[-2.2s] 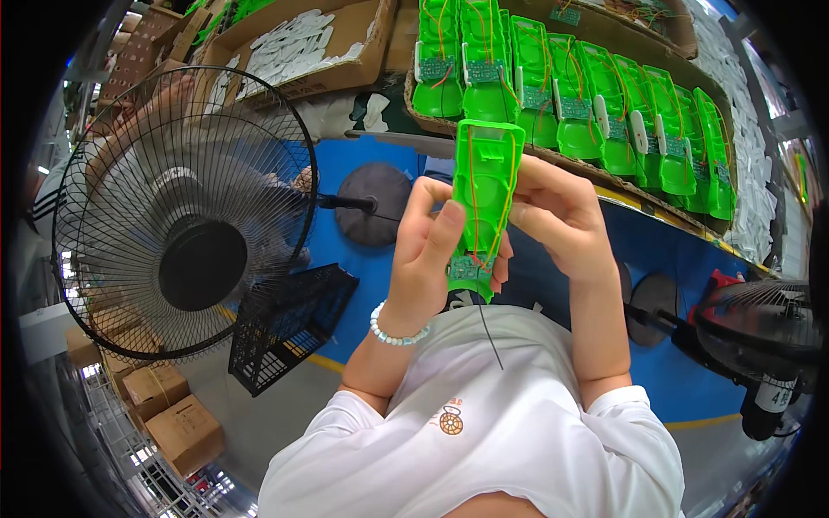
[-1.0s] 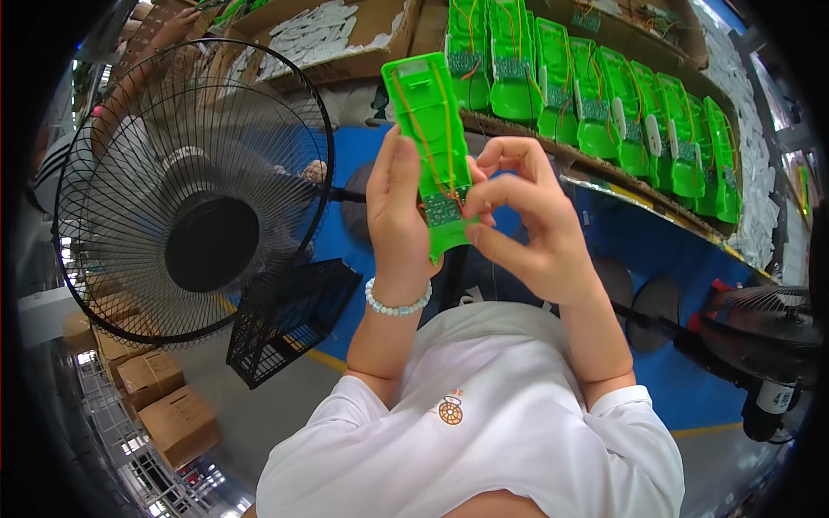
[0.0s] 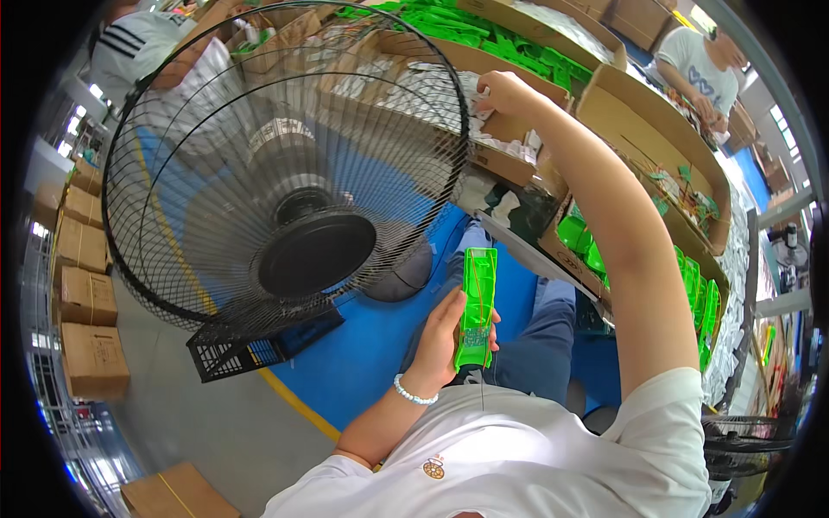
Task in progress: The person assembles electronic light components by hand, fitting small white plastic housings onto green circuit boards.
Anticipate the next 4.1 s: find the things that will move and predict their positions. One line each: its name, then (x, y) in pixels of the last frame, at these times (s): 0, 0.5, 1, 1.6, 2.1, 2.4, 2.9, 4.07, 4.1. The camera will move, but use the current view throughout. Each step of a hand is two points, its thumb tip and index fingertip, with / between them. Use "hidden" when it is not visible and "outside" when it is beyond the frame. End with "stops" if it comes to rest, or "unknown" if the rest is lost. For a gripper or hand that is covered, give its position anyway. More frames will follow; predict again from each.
green plastic shell with wired circuit board: (477, 307) (482, 297) (555, 263) (574, 280) (583, 284) (573, 287) (571, 285) (577, 293) (576, 294)
small white oval plastic housing: hidden (503, 79) (626, 339) (589, 322) (585, 326) (581, 333) (575, 330) (562, 307) (561, 308)
left hand: (456, 291)/(484, 295) (463, 284)/(496, 267) (554, 255)/(573, 225) (583, 274)/(579, 237) (574, 289)/(580, 255) (569, 296)/(567, 251) (562, 294)/(569, 259) (555, 269)/(583, 269) (554, 269)/(580, 267)
right hand: (477, 110)/(479, 96) (514, 80)/(504, 77) (642, 326)/(651, 293) (592, 321)/(601, 299) (588, 323)/(589, 314) (585, 329)/(580, 326) (577, 323)/(575, 324) (560, 342)/(580, 326) (561, 342)/(581, 326)

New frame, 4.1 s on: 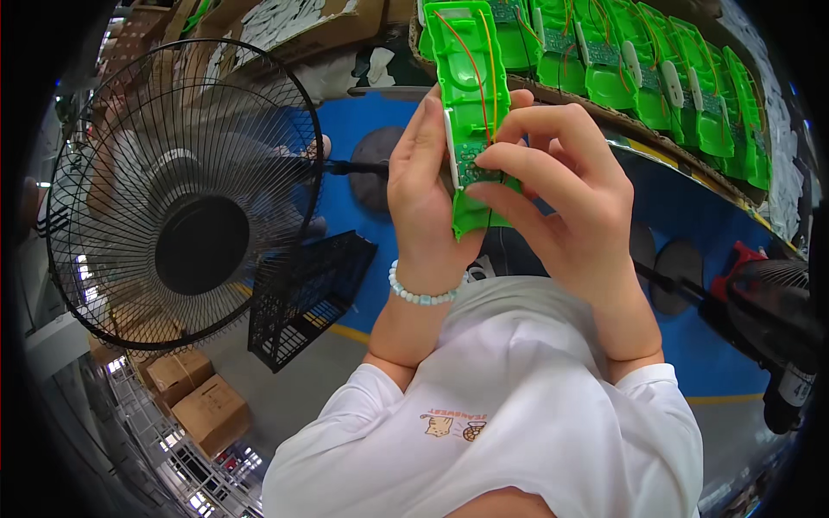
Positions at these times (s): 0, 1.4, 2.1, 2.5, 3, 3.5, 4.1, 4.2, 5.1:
green plastic shell with wired circuit board: (473, 115) (471, 138) (516, 113) (554, 72) outside outside stops
small white oval plastic housing: (449, 148) (445, 161) (470, 147) (535, 167) (549, 14) (534, 20) stops
left hand: (416, 101)/(472, 76) (424, 158)/(469, 95) (449, 149)/(477, 86) (531, 180)/(480, 73) (475, 153)/(482, 110) (403, 91)/(404, 60) (394, 27)/(373, 6) (400, 28)/(382, 7) (296, 52)/(334, 7)
right hand: (486, 195)/(493, 161) (502, 194)/(512, 171) (513, 207)/(531, 165) (531, 228)/(567, 130) (561, 50)/(594, 21) (579, 8)/outside outside outside (364, 8)/outside

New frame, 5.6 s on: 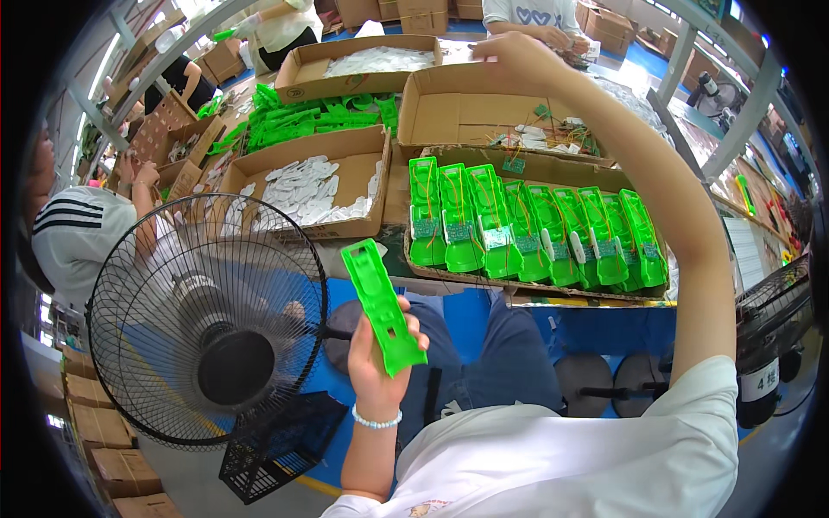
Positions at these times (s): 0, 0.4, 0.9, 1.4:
empty green plastic shell: (383, 308) (410, 391) (381, 358) (318, 267)
small green circuit board with wires: (541, 113) (536, 114) (511, 69) (471, 96)
left hand: (359, 320)/(386, 294) (397, 394)/(416, 382) (391, 378)/(392, 347) (406, 308)/(349, 243)
right hand: (484, 77)/(480, 68) (552, 107)/(551, 102) (522, 70)/(519, 67) (509, 90)/(500, 78)

